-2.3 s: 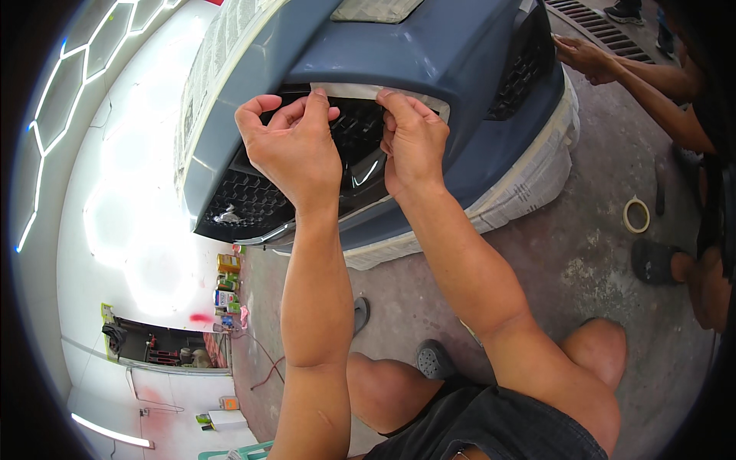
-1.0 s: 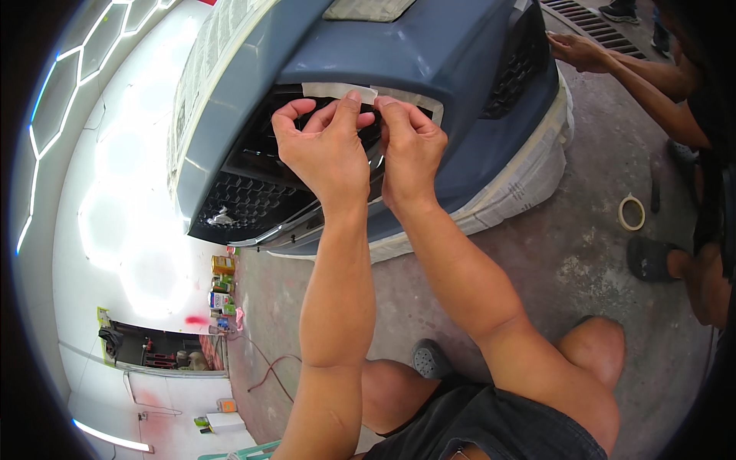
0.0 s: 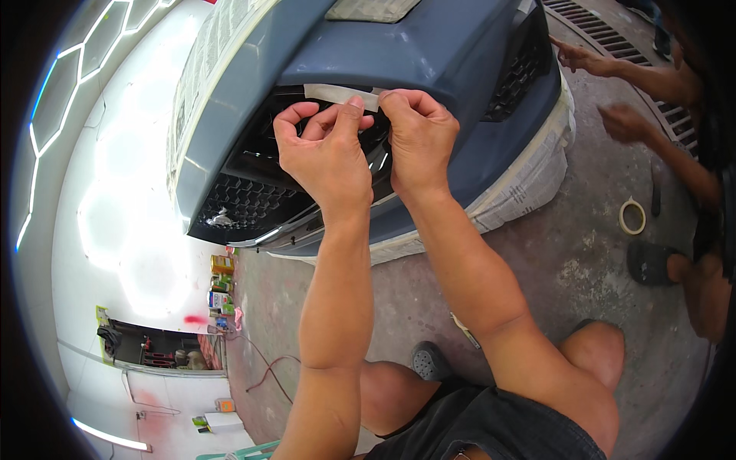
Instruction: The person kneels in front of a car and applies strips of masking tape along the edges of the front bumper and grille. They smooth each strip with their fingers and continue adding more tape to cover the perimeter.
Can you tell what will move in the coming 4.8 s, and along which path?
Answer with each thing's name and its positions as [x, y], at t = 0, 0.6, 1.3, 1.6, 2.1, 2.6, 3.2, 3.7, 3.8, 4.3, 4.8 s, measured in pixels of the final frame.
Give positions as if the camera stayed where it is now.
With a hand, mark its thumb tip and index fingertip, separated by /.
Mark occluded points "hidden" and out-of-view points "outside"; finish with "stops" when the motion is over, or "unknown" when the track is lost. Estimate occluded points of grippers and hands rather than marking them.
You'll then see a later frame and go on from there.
long masking tape strip: [342, 95] [341, 112] [352, 105] [348, 99] [345, 94] stops
left hand: [356, 96]/[315, 105] [353, 115]/[312, 119] [336, 102]/[340, 107] [324, 96]/[330, 99] [313, 92]/[316, 94] [310, 91]/[318, 96] stops
right hand: [386, 91]/[381, 98] [375, 121]/[368, 121] [383, 111]/[377, 115] [382, 105]/[377, 111] [380, 101]/[375, 105] [381, 96]/[376, 104] stops

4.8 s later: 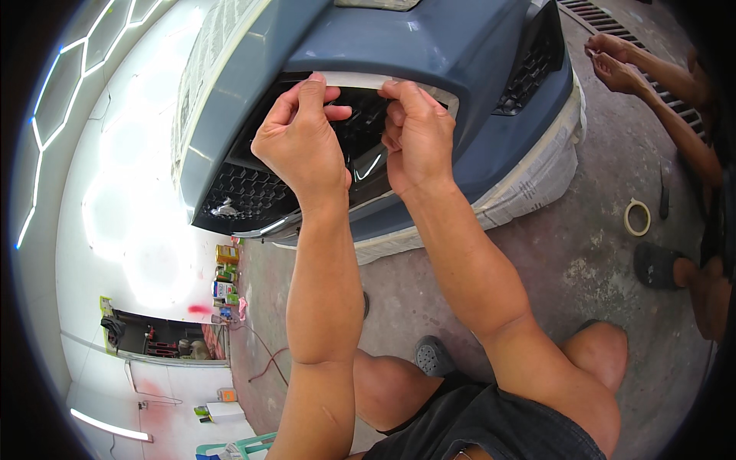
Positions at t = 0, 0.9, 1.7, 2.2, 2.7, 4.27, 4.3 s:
left hand: [316, 76]/[324, 80] [317, 76]/[326, 79] [317, 77]/[325, 81] [322, 74]/[325, 81] [322, 72]/[324, 88] [409, 146]/[392, 89] [410, 150]/[397, 93]
right hand: [392, 82]/[386, 93] [393, 84]/[386, 93] [391, 83]/[385, 92] [390, 81]/[385, 93] [389, 81]/[385, 95] [467, 118]/[463, 107] [472, 117]/[468, 107]

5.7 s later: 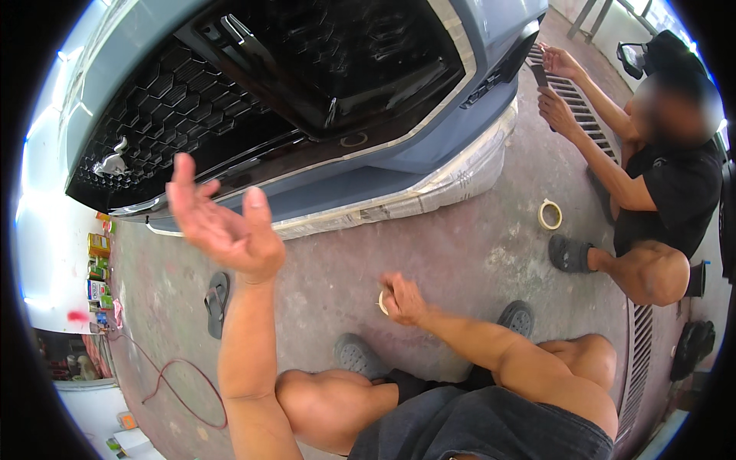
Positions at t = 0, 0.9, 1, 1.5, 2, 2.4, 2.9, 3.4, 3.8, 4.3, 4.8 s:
metal utility knife: hidden [468, 21] [466, 19] [464, 19] [462, 12] [470, 16] [464, 11] [478, 27] [481, 44] [507, 72] [579, 51]
left hand: [251, 189]/[171, 179] [410, 52]/outside [409, 51]/outside [409, 50]/outside [412, 54]/outside [422, 57]/outside [416, 68]/outside [423, 64]/outside [422, 62]/outside [431, 66]/[454, 1] [437, 105]/[448, 40]
right hand: [385, 293]/[382, 278] [463, 32]/outside [463, 29]/outside [460, 29]/outside [464, 21]/outside [471, 26]/outside [467, 21]/outside [485, 44]/[475, 14] [489, 60]/[480, 32] [504, 73]/[498, 48] [572, 73]/[576, 49]

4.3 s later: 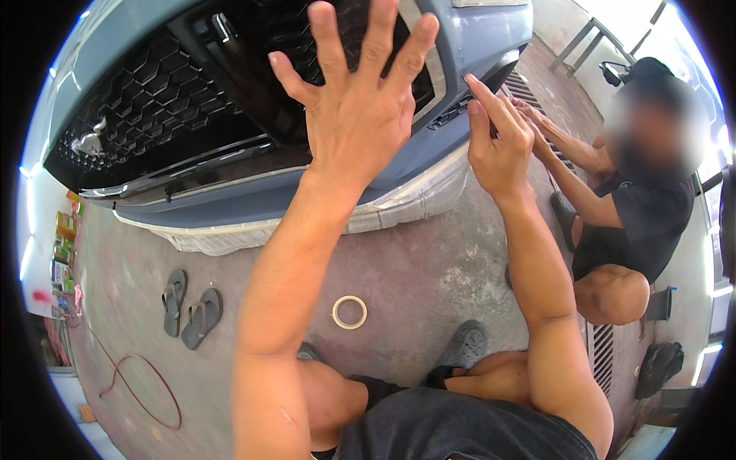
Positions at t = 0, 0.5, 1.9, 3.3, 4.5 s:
metal utility knife: [476, 98] [574, 89] [586, 95] [597, 97] [385, 300]
left hand: [404, 85]/[434, 25] [405, 123]/[424, 62] [393, 93]/[400, 50] [408, 197]/[431, 151] [283, 281]/[276, 249]
right hand: [473, 99]/[471, 74] [541, 104]/[550, 81] [537, 98]/[540, 77] [538, 99]/[541, 85] [352, 333]/[351, 322]

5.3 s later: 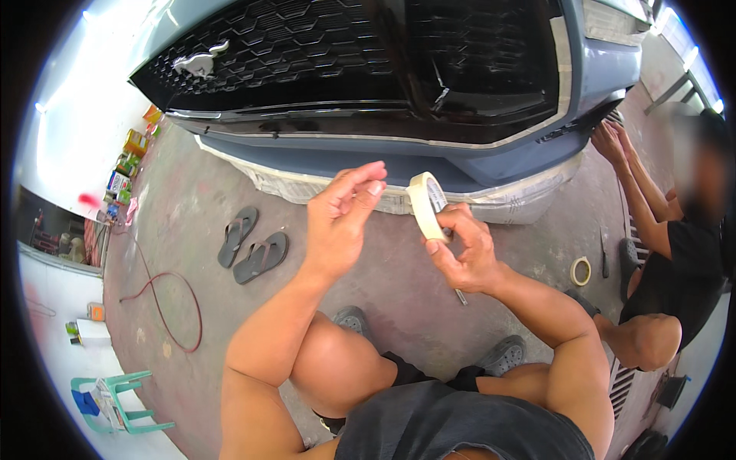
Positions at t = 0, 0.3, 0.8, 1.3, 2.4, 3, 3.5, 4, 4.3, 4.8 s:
masking tape roll: [429, 208] [425, 204] [422, 219] [417, 230] [388, 262] [412, 313] stops
short masking tape strip: hidden hidden [387, 216] [378, 214] [291, 170] [434, 95] [535, 71] [550, 44] [539, 30] [543, 17]
left hand: [383, 189]/[383, 165] [406, 203]/[404, 177] [375, 210]/[370, 211] [372, 195]/[366, 193] [301, 165]/[288, 158] [409, 79]/[413, 83] [548, 70]/[535, 63] [538, 32]/[504, 5] [526, 12]/outside [525, 9]/outside
right hand: [432, 242]/[432, 227] [430, 244]/[430, 228] [408, 230]/[414, 221] [399, 233]/[403, 211] [377, 281]/[368, 267] [450, 132]/[426, 127] [548, 96]/[522, 91] [569, 69]/[549, 66] [568, 49]/[548, 47] [564, 39]/[549, 36]

